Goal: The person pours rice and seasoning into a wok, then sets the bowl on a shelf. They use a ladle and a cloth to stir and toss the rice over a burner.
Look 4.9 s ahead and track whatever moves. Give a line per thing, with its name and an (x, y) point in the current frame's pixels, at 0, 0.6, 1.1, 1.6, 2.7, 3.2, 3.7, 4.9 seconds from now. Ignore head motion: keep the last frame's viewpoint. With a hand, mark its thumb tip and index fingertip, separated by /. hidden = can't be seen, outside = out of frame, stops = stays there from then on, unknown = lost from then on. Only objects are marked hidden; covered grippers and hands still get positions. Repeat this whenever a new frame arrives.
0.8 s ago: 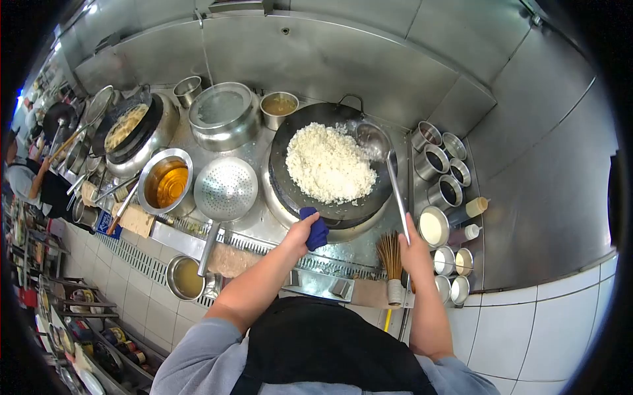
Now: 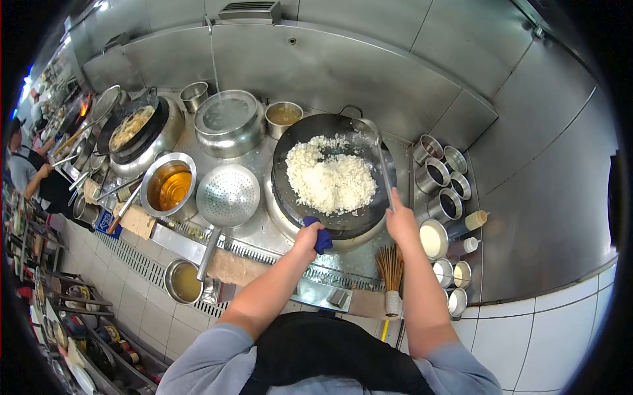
long-handled metal ladle: (382, 163) (342, 170) (378, 223) (352, 218) (392, 236) (370, 239) (362, 208) (349, 206)
right hand: (385, 213)/(390, 192) (365, 229)/(362, 200) (414, 272)/(405, 241) (380, 262)/(374, 233) (434, 294)/(423, 262) (402, 289)/(394, 255) (394, 263)/(386, 233) (391, 258)/(378, 227)

